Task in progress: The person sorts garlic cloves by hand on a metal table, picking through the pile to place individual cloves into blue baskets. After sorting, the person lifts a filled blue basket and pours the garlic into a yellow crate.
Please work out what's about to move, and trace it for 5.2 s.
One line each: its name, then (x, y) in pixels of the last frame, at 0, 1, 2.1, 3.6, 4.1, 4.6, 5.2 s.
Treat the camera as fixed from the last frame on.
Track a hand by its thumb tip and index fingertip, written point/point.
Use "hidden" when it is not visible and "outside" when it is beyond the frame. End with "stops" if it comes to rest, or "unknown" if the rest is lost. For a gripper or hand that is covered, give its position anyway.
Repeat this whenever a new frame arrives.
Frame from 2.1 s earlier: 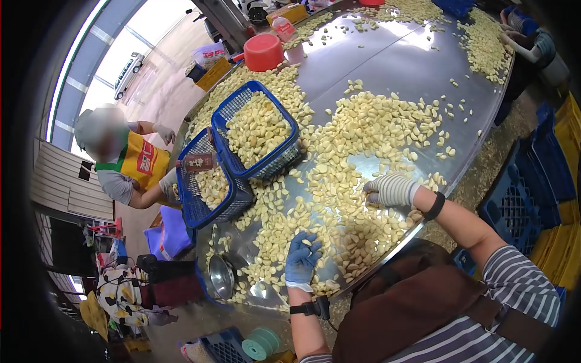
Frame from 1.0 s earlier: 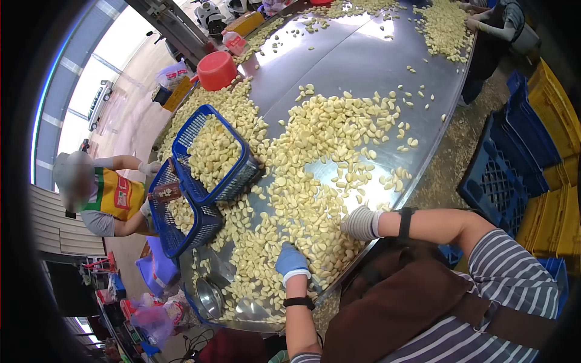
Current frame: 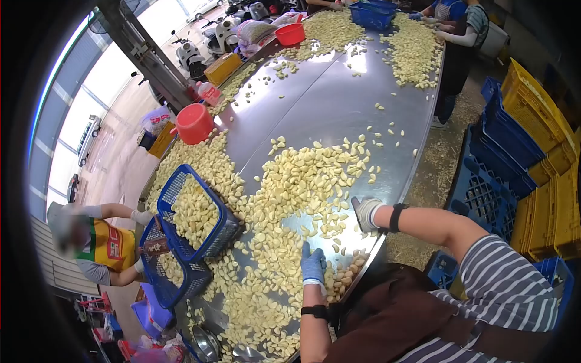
pile of peeled garlic cloves: (286, 227) (255, 257) (244, 275) (239, 287) (236, 284) (245, 280) (248, 273)
left hand: (322, 250)/(312, 241) (285, 334)/(273, 323) (269, 318)/(266, 316) (277, 332)/(265, 329) (244, 345)/(248, 345) (268, 332)/(267, 330) (289, 326)/(284, 324)
right hand: (366, 227)/(360, 201) (292, 237)/(288, 235) (287, 279)/(287, 274) (265, 303)/(265, 300) (296, 319)/(295, 313) (319, 270)/(321, 264) (326, 261)/(326, 255)

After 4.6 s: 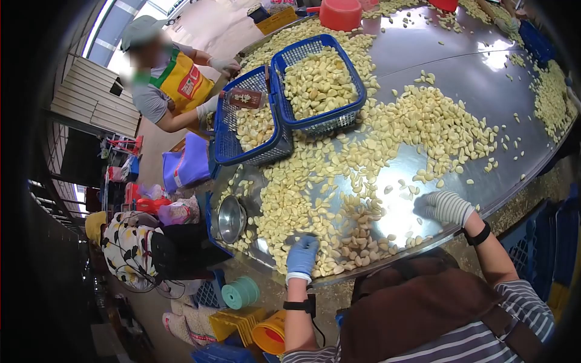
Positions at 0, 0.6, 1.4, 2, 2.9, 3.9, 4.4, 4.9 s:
pile of peeled garlic cloves: (345, 177) (353, 171) (342, 177) (342, 177) (363, 173) (377, 154) (377, 147) (379, 146)
left hand: (316, 242)/(314, 240) (340, 249)/(335, 243) (343, 247)/(342, 250) (364, 230)/(362, 227) (340, 304)/(342, 305) (302, 132)/(318, 121) (364, 187)/(363, 179) (367, 172)/(367, 165)
right hand: (421, 211)/(421, 208) (430, 207)/(429, 202) (351, 248)/(344, 239) (355, 226)/(355, 218) (367, 213)/(369, 211) (436, 165)/(436, 165) (431, 110)/(430, 99) (416, 143)/(412, 126)

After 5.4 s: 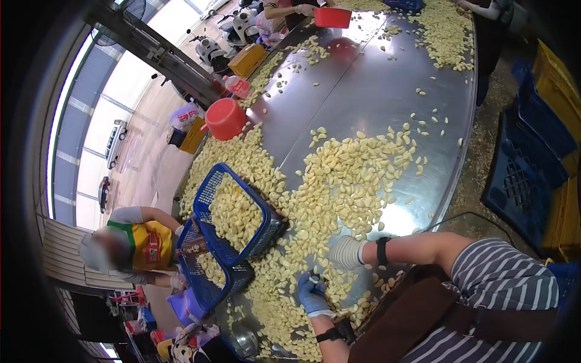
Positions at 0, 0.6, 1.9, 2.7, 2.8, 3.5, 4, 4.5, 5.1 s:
pile of peeled garlic cloves: (318, 231) (317, 215) (305, 263) (327, 189) (328, 197) (301, 269) (304, 279) (298, 278) (296, 297)
left hand: (310, 280)/(309, 273) (333, 214)/(324, 205) (368, 247)/(357, 237) (342, 209)/(330, 195) (321, 222)/(314, 208) (302, 269)/(293, 263) (322, 258)/(309, 246) (324, 291)/(310, 283) (363, 302)/(360, 296)
right hand: (345, 263)/(343, 258) (345, 213)/(344, 190) (205, 258)/(202, 248) (365, 184)/(369, 162) (350, 244)/(346, 226) (322, 214)/(318, 198) (370, 172)/(371, 156) (343, 305)/(330, 296) (293, 225)/(286, 207)

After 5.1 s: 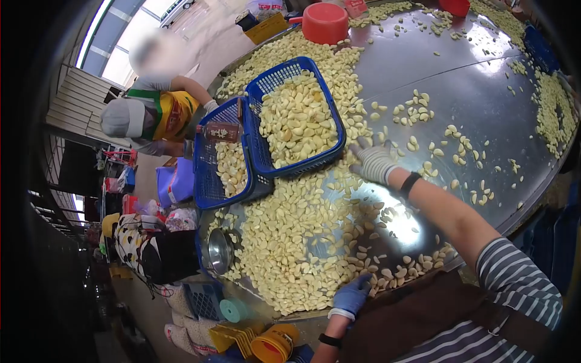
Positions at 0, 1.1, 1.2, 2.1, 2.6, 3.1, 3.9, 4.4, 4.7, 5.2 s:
pile of peeled garlic cloves: (304, 240) (302, 244) (299, 246) (298, 253) (303, 251) (297, 254) (297, 253) (287, 254) (286, 250) (280, 261)
left hand: (369, 285)/(367, 276) (311, 290)/(308, 288) (312, 284)/(307, 279) (286, 288)/(282, 282) (269, 269)/(268, 261) (330, 234)/(332, 227) (309, 257)/(312, 256) (314, 279)/(324, 276) (316, 270)/(325, 266) (295, 218)/(305, 215)
right hand: (353, 168)/(354, 144) (389, 142)/(389, 128) (376, 195)/(370, 175) (371, 258)/(369, 227) (418, 261)/(427, 240) (376, 281)/(382, 274) (359, 245)/(363, 235) (343, 246)/(338, 240) (348, 243)/(344, 234) (331, 250)/(331, 235)

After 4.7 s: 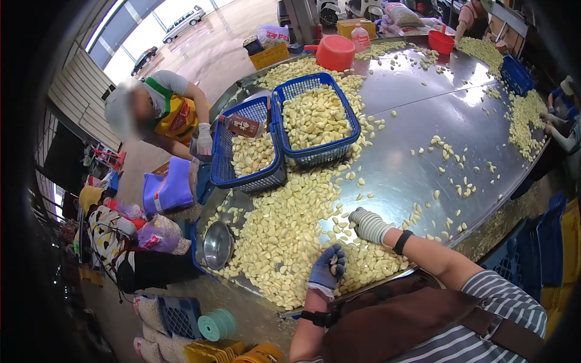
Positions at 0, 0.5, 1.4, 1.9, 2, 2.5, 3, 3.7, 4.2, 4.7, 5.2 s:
blue basket full of garlic: (315, 117) (315, 117) (315, 117) (315, 117) (315, 117) (315, 117) (315, 114) (338, 161) (341, 157) (287, 244) outside
pile of peeled garlic cloves: (295, 238) (297, 237) (311, 240) (323, 238) (324, 238) (315, 236) (309, 246) stops
left hand: (330, 249)/(338, 246) (318, 191)/(326, 189) (297, 220)/(294, 218) (304, 219)/(299, 213) (305, 217)/(299, 213) (305, 211)/(299, 209) (310, 145)/(309, 142) (302, 174)/(294, 175) (328, 200)/(320, 193) (298, 359)/(274, 348) outside
right hand: (357, 225)/(352, 218) (352, 215)/(350, 206) (387, 257)/(394, 251) (440, 202)/(443, 202) (443, 197)/(446, 198) (415, 210)/(417, 205) (343, 119)/(354, 117) (389, 167)/(382, 161) (382, 146)/(371, 136) (331, 215)/(315, 205) outside

